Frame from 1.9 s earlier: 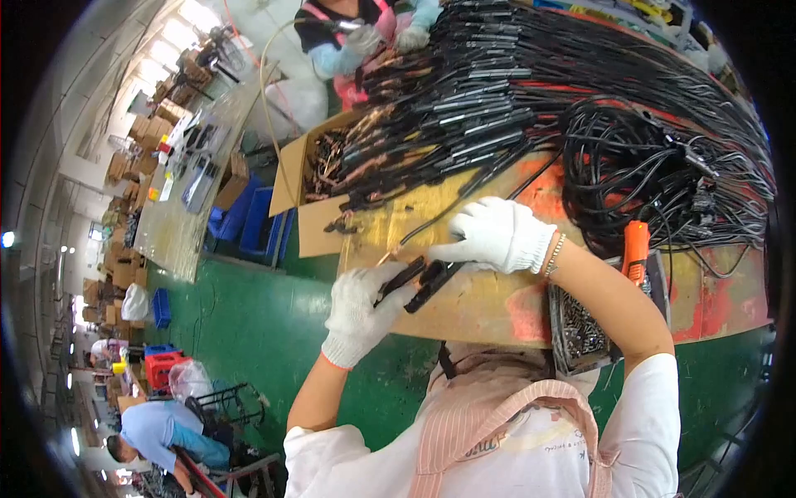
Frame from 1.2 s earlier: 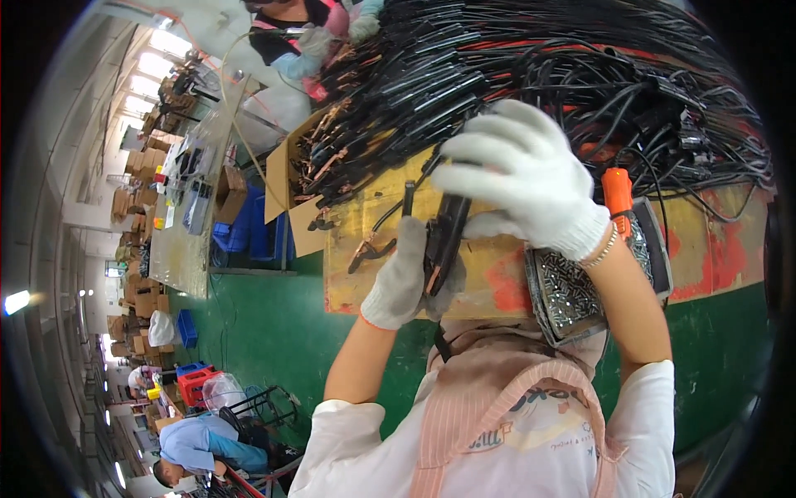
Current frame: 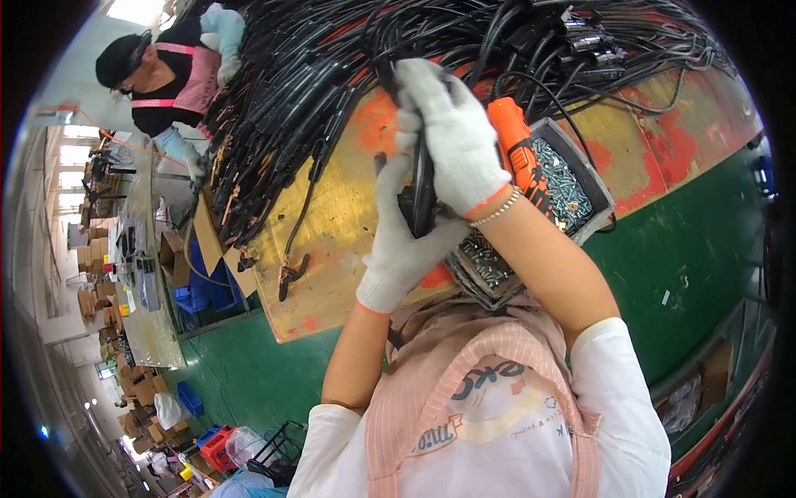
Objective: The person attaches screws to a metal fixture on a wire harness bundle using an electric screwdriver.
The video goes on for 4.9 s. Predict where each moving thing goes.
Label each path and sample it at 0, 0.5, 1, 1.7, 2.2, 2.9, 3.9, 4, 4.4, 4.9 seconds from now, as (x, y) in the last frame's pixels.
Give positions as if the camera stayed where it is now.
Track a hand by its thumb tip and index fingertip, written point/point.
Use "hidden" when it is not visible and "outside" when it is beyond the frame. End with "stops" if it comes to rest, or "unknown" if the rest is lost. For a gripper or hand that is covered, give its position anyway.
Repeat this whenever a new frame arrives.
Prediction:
orange electric screwdriver: (519, 156) (518, 152) (621, 189) (612, 197) (646, 229) (591, 240) (585, 210) (591, 183) (670, 206) (645, 191)
black electrode holder with cable: (419, 174) (390, 188) (388, 187) (394, 182) (408, 182) (401, 181) stops
left hand: (458, 220)/(417, 164) (416, 191)/(405, 177) (422, 197)/(421, 197) (441, 191)/(426, 191) (394, 199)/(464, 218) (391, 204)/(463, 232) (397, 203)/(458, 220) (396, 202)/(452, 216) (448, 199)/(431, 186) (454, 204)/(423, 183)
right hand: (407, 66)/(408, 76) (517, 180)/(542, 139) (607, 181)/(623, 124) (576, 189)/(601, 146) (671, 219)/(685, 165) (571, 228)/(636, 161) (562, 194)/(590, 145) (562, 181)/(595, 123) (636, 176)/(674, 160) (603, 162)/(642, 148)

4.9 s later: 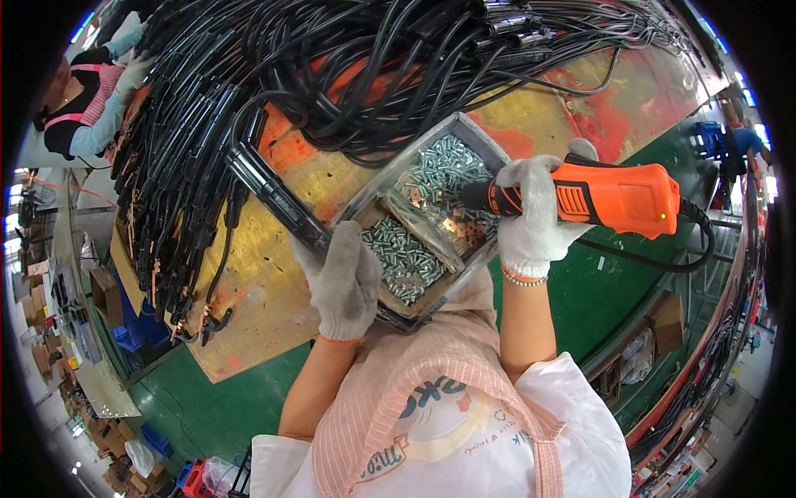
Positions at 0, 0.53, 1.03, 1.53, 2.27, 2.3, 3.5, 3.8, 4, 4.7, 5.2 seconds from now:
orange electric screwdriver: (578, 197) (620, 204) (613, 193) (506, 175) (529, 202) (528, 203) (416, 217) (574, 229) (673, 256) (501, 166) (426, 167)
black electrode holder with cable: (289, 209) (293, 208) (293, 210) (294, 201) (299, 198) (299, 199) (314, 194) (295, 207) (181, 207) hidden hidden
left hand: (352, 230)/(317, 208) (358, 223)/(336, 213) (358, 221)/(341, 226) (362, 232)/(330, 212) (361, 229)/(327, 207) (361, 229)/(326, 208) (365, 231)/(334, 209) (353, 233)/(324, 224) (251, 230)/(241, 216) (353, 166)/(328, 118) (231, 332)/(229, 316)
right hand: (526, 165)/(575, 145) (614, 172)/(642, 160) (617, 160)/(638, 156) (520, 126)/(531, 82) (515, 172)/(535, 104) (514, 175)/(533, 106) (365, 183)/(368, 143) (472, 200)/(531, 130) (656, 224)/(676, 193) (471, 193)/(526, 118) (426, 156)/(428, 98)

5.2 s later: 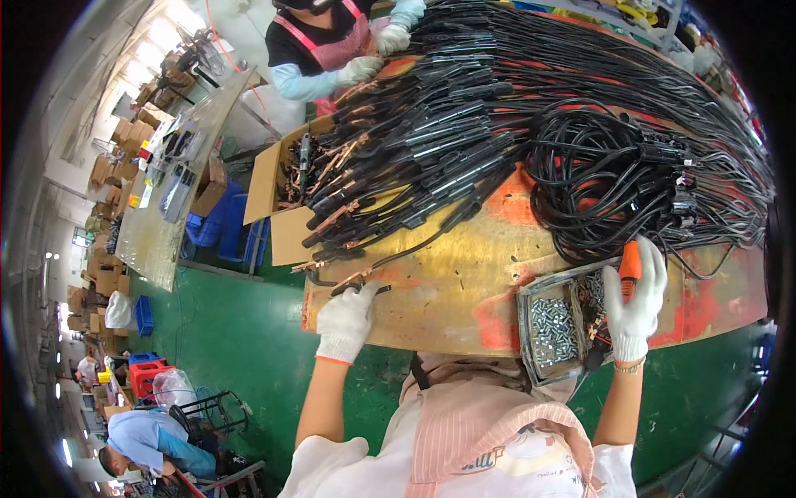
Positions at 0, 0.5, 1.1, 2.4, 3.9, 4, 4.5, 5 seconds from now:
orange electric screwdriver: (626, 276) (635, 272) (635, 272) (635, 272) (630, 293) (624, 293) (691, 344) (655, 353)
black electrode holder with cable: (359, 280) (374, 275) (411, 275) (549, 274) (487, 235) (482, 240) (499, 254) (515, 238)
left hand: (365, 301)/(372, 288) (367, 299)/(359, 286) (386, 291)/(382, 270) (525, 261)/(516, 222) (510, 251)/(509, 241) (502, 248)/(502, 249) (510, 282)/(512, 281) (545, 265)/(522, 252)
right hand: (617, 270)/(642, 239) (489, 200)/(476, 176) (438, 284)/(428, 249) (578, 170)/(578, 180) (622, 287)/(655, 259) (611, 301)/(644, 277) (716, 344)/(716, 304) (640, 337)/(665, 320)

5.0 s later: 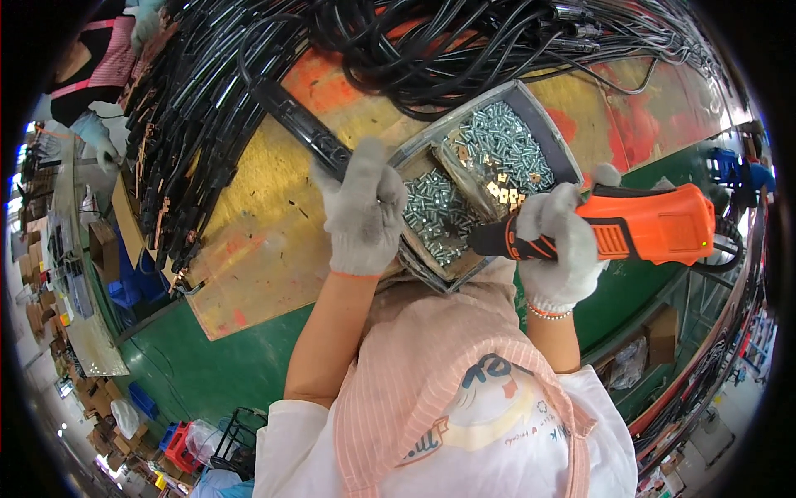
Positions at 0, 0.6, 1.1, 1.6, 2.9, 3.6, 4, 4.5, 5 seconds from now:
orange electric screwdriver: (603, 228) (584, 229) (622, 217) (613, 179) (603, 179) (615, 206) (606, 229) (606, 203) (642, 173)
black electrode holder with cable: (315, 137) (320, 133) (315, 128) (304, 144) (325, 146) (334, 139) stops
left hand: (378, 147)/(350, 143) (388, 146)/(362, 149) (382, 147)/(352, 145) (340, 153)/(369, 167) (316, 175)/(401, 195) (327, 173)/(402, 186) (333, 169)/(398, 174) (333, 171)/(400, 184) (346, 165)/(384, 181)
right hand: (569, 200)/(603, 164) (531, 195)/(559, 170) (616, 215)/(600, 234) (612, 164)/(614, 135) (602, 156)/(591, 192) (551, 192)/(623, 82) (553, 226)/(641, 100) (543, 149)/(589, 164) (545, 122)/(576, 106)

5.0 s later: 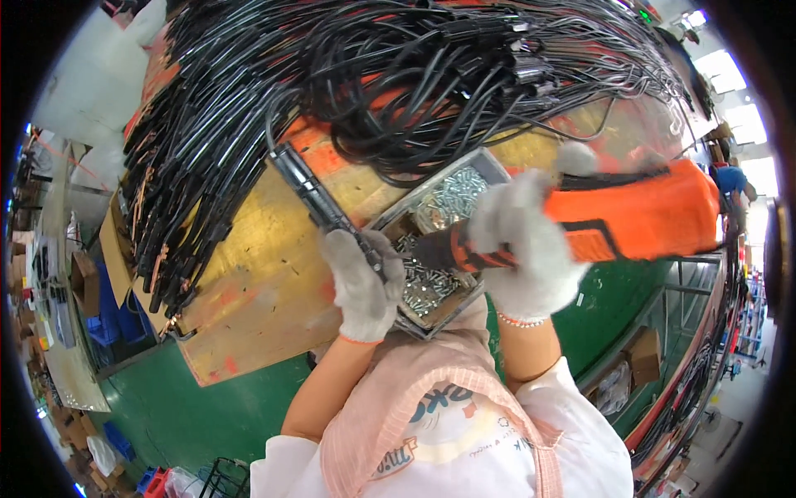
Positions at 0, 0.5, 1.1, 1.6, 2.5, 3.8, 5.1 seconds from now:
orange electric screwdriver: (582, 227) (604, 234) (599, 225) (613, 223) (557, 225) (548, 207) (460, 172)
left hand: (336, 230)/(367, 244) (384, 231)/(352, 218) (391, 232)/(352, 219) (395, 241)/(362, 232) (391, 246)/(351, 224) (394, 245)/(356, 224) (254, 284)/(240, 267)
right hand: (501, 199)/(526, 183) (581, 207)/(622, 194) (573, 197)/(606, 182) (631, 201)/(633, 188) (534, 201)/(550, 144) (427, 200)/(448, 158) (463, 193)/(485, 142)

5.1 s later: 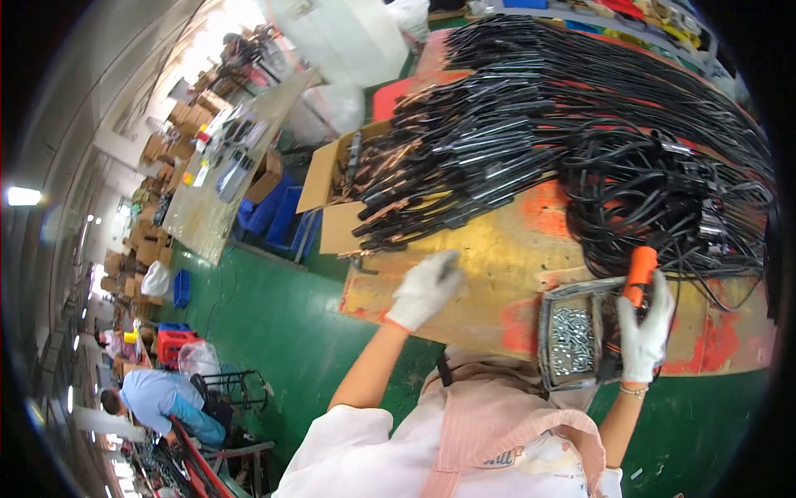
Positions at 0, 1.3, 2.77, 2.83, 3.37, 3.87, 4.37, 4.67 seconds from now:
black electrode holder with cable: (392, 242) (397, 287) (492, 300) (495, 308) (526, 296) (539, 280) (582, 315) (592, 316)
left hand: (459, 273)/(454, 255) (356, 305)/(346, 286) (454, 302)/(453, 279) (458, 299)/(457, 276) (482, 304)/(487, 277) (510, 270)/(530, 272) (565, 323)/(578, 297) (582, 298)/(584, 255)
right hand: (630, 302)/(661, 272) (416, 292)/(412, 268) (530, 297)/(528, 280) (535, 298)/(532, 276) (566, 296)/(560, 270) (566, 272)/(572, 240) (655, 230)/(650, 250) (654, 236)/(652, 261)

